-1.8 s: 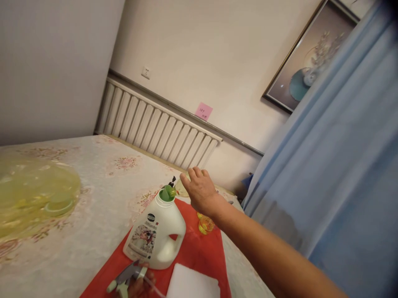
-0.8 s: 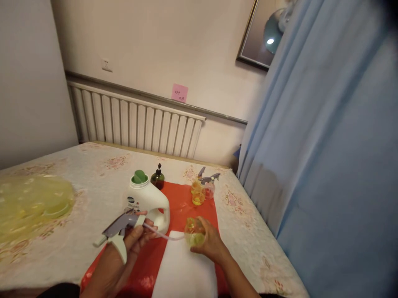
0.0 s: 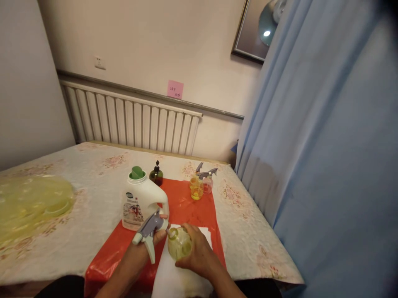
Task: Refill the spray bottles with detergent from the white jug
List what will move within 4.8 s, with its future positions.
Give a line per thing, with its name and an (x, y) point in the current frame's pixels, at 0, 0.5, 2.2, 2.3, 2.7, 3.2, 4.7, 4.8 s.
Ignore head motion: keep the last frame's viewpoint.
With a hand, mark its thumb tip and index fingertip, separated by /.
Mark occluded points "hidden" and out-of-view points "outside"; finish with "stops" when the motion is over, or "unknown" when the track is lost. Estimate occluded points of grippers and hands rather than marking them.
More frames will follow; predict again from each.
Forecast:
pale green clear spray bottle: (179, 244) (176, 250) (175, 264) (175, 264) (172, 265) (171, 269) (177, 264) (177, 264)
grey spray head with pale green trigger: (150, 228) (154, 231) hidden hidden (166, 231) (170, 227) (174, 225) (175, 224)
left hand: (166, 230)/(164, 218) (166, 239)/(165, 224) unknown
right hand: (177, 268)/(181, 226) (172, 277)/(177, 232) (170, 285)/(171, 243) (170, 285)/(171, 242) (166, 286)/(169, 240) (167, 288)/(168, 244) (169, 283)/(174, 237) (169, 283)/(173, 237)

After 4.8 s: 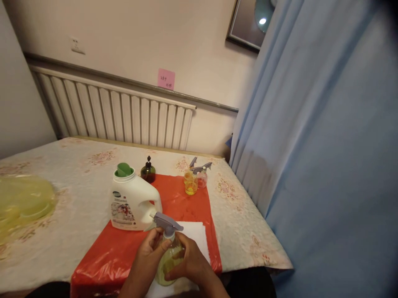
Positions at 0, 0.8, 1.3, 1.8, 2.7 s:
pale green clear spray bottle: (169, 263) (170, 263) (169, 271) (173, 260) (175, 259)
grey spray head with pale green trigger: (166, 223) (170, 224) (174, 226) (173, 222) (175, 221)
left hand: (173, 237)/(170, 231) (176, 238)/(176, 228) (177, 240)/(180, 233) (177, 235)/(177, 230) (178, 233)/(178, 225)
right hand: (161, 284)/(165, 236) (162, 285)/(166, 235) (164, 293)/(166, 238) (167, 280)/(171, 231) (169, 279)/(173, 234)

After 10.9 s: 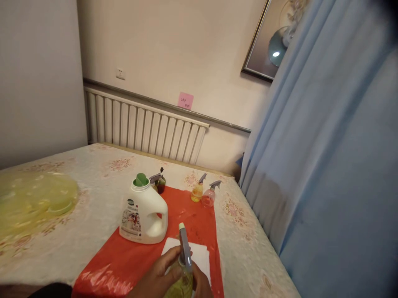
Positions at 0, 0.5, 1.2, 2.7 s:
grey spray head with pale yellow trigger: (185, 245) (182, 248) (181, 243) (156, 217)
left hand: (186, 266)/(190, 253) (189, 273)/(186, 258) (187, 267)/(185, 252) (162, 227)/(163, 221)
right hand: outside/(176, 258) outside/(176, 257) outside/(175, 265) outside/(183, 262)

